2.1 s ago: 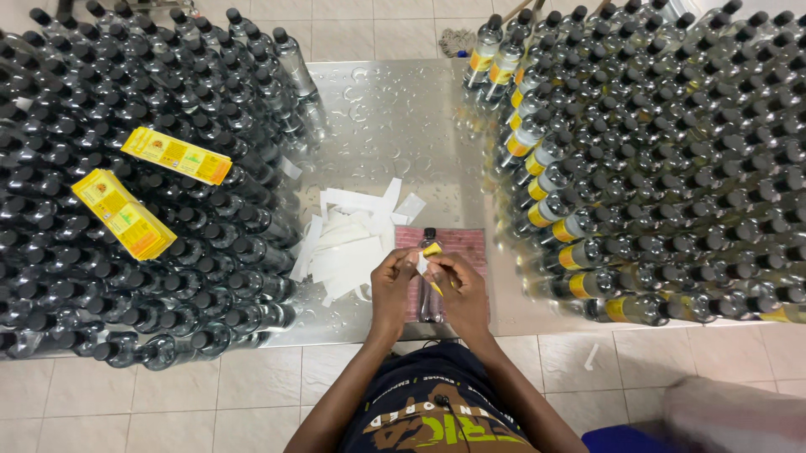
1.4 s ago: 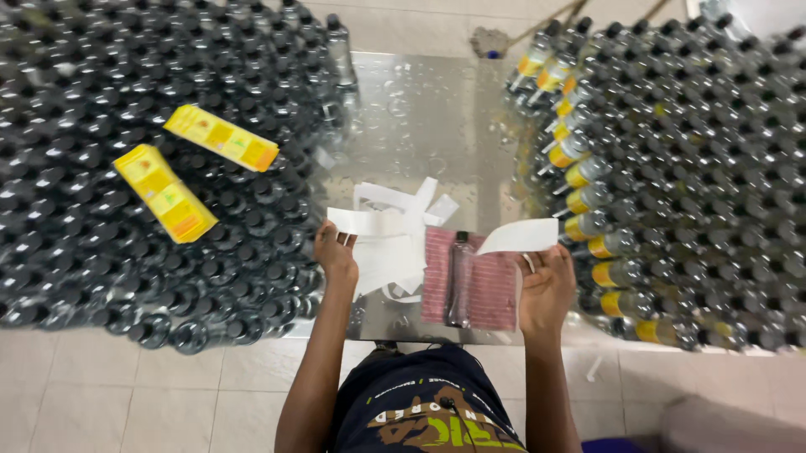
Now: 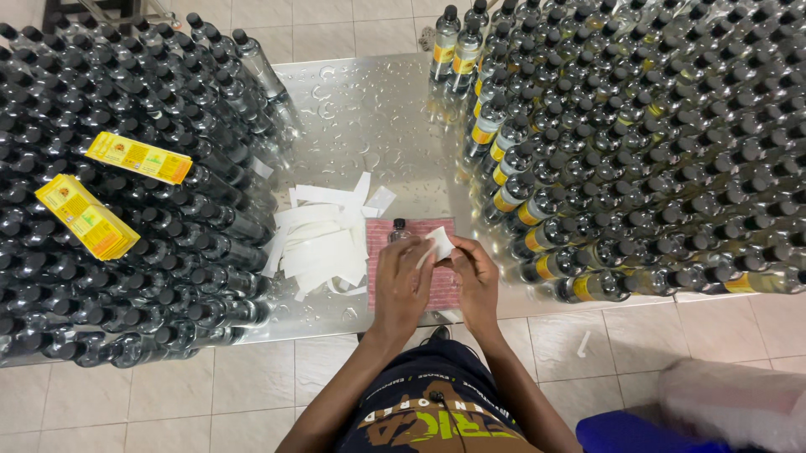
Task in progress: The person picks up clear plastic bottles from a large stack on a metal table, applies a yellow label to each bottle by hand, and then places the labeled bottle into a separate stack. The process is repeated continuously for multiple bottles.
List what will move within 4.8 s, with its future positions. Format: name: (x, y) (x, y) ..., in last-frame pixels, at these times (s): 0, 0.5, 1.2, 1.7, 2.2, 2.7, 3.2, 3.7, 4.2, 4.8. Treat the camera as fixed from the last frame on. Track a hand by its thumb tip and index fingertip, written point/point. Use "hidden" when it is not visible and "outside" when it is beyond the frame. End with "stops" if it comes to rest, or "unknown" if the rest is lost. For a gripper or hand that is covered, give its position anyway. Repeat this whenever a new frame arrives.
yellow bottle label: (437, 244) (437, 259) (422, 268) (418, 277) (419, 278) (417, 274) (476, 263) (447, 256) (421, 258) (405, 269)
white backing paper strip: hidden hidden hidden hidden hidden (403, 259) (307, 217) (305, 216) hidden hidden
left hand: (432, 259)/(431, 239) (439, 259)/(436, 244) (421, 261)/(424, 254) (418, 267)/(420, 260) (415, 264)/(419, 263) (389, 253)/(397, 260) (285, 229)/(285, 228) (303, 257)/(296, 262) (414, 257)/(411, 249) (393, 265)/(391, 266)
right hand: (457, 253)/(450, 238) (455, 263)/(444, 248) (447, 272)/(435, 259) (431, 275)/(426, 263) (428, 276)/(426, 266) (428, 276)/(424, 268) (509, 263)/(506, 254) (478, 253)/(477, 246) (438, 245)/(437, 230) (418, 272)/(423, 271)

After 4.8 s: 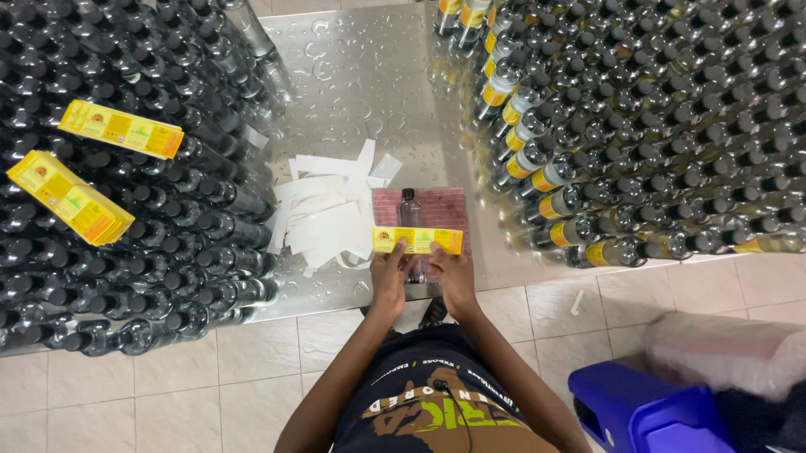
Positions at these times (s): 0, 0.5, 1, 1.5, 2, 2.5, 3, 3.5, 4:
clear plastic bottle with black cap: (409, 235) (409, 235) (409, 235) (409, 235) (409, 235) (411, 228) (416, 271) (429, 238) (446, 257)
yellow bottle label: (417, 240) (413, 238) (414, 237) (412, 236) (413, 236) (416, 227) (418, 276) (434, 269) (450, 262)
left hand: (404, 237)/(401, 237) (404, 233)/(397, 238) (403, 234)/(395, 239) (403, 233)/(397, 238) (405, 235)/(396, 239) (376, 233)/(376, 229) (389, 201)/(390, 208) (438, 199)/(433, 206) (430, 195)/(423, 199)
right hand: (431, 243)/(435, 241) (426, 236)/(431, 234) (426, 236)/(431, 235) (424, 236)/(429, 236) (422, 240)/(428, 240) (414, 257)/(451, 227) (446, 255)/(432, 223) (418, 250)/(459, 182) (471, 234)/(451, 200)

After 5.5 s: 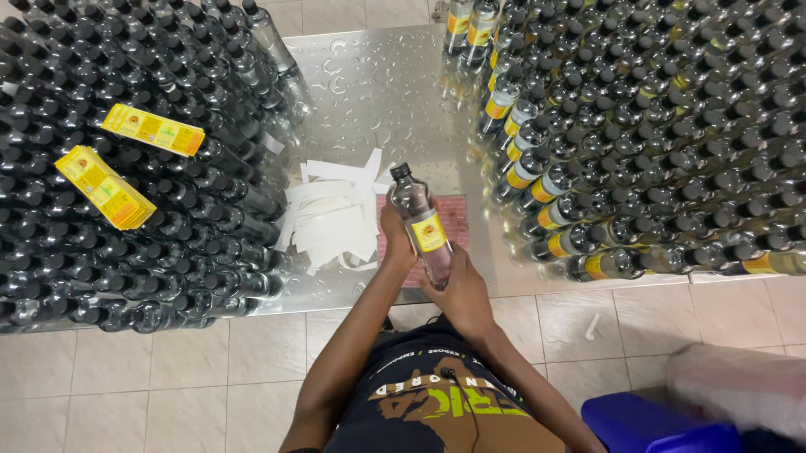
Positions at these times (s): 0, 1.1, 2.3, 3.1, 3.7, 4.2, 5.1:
clear plastic bottle with black cap: (423, 226) (434, 207) (479, 50) stops
yellow bottle label: (428, 233) (430, 217) (478, 55) stops
clear plastic bottle with black cap: hidden hidden hidden (218, 187) (261, 200) (392, 201) (432, 234)
yellow bottle label: hidden hidden (136, 118) (140, 138) (193, 237) (314, 223) (422, 207)
left hand: (405, 182)/(421, 189) (445, 227)/(421, 188) (252, 252)/(259, 244) (212, 227)/(217, 213) (207, 246)/(210, 238) (309, 232)/(315, 231) (412, 225)/(414, 219)
right hand: (420, 279)/(452, 244) (437, 203)/(440, 184) (334, 98)/(320, 86) (195, 151)/(193, 143) (266, 216)/(251, 187) (377, 204)/(401, 193) (429, 228)/(427, 196)

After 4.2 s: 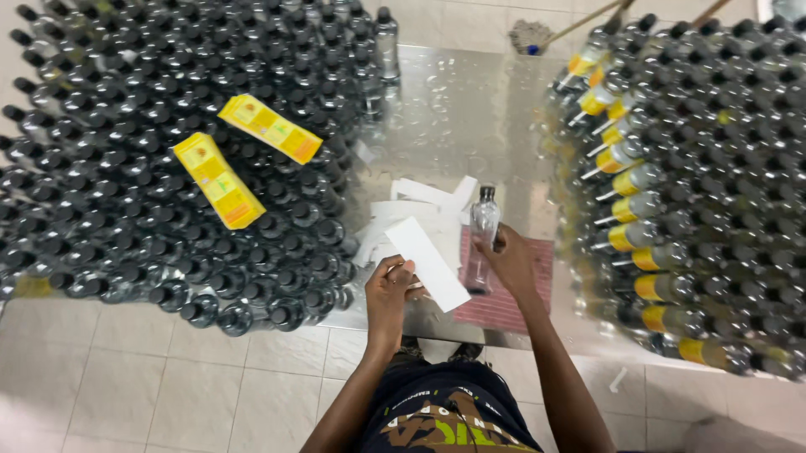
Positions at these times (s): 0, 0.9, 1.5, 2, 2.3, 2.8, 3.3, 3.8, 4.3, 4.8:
clear plastic bottle with black cap: (481, 239) (528, 287) stops
yellow bottle label: (427, 264) (549, 271) (561, 295) (575, 303) (551, 301) (564, 308) (560, 309) (565, 292) (593, 313) (580, 302)
left hand: (407, 265)/(410, 264) (515, 277)/(517, 270) (511, 271)/(517, 273) (526, 281)/(526, 285) (513, 284)/(511, 277) (529, 293)/(523, 276) (517, 287)/(518, 281) (484, 272)/(486, 266) (543, 300)/(540, 267) (539, 285)/(538, 277)
right hand: (469, 242)/(489, 231) (537, 285)/(544, 254) (548, 301)/(550, 268) (529, 299)/(545, 267) (523, 305)/(536, 273) (534, 306)/(544, 281) (539, 309)/(541, 286) (555, 327)/(562, 278) (574, 298)/(582, 258) (547, 292)/(562, 270)

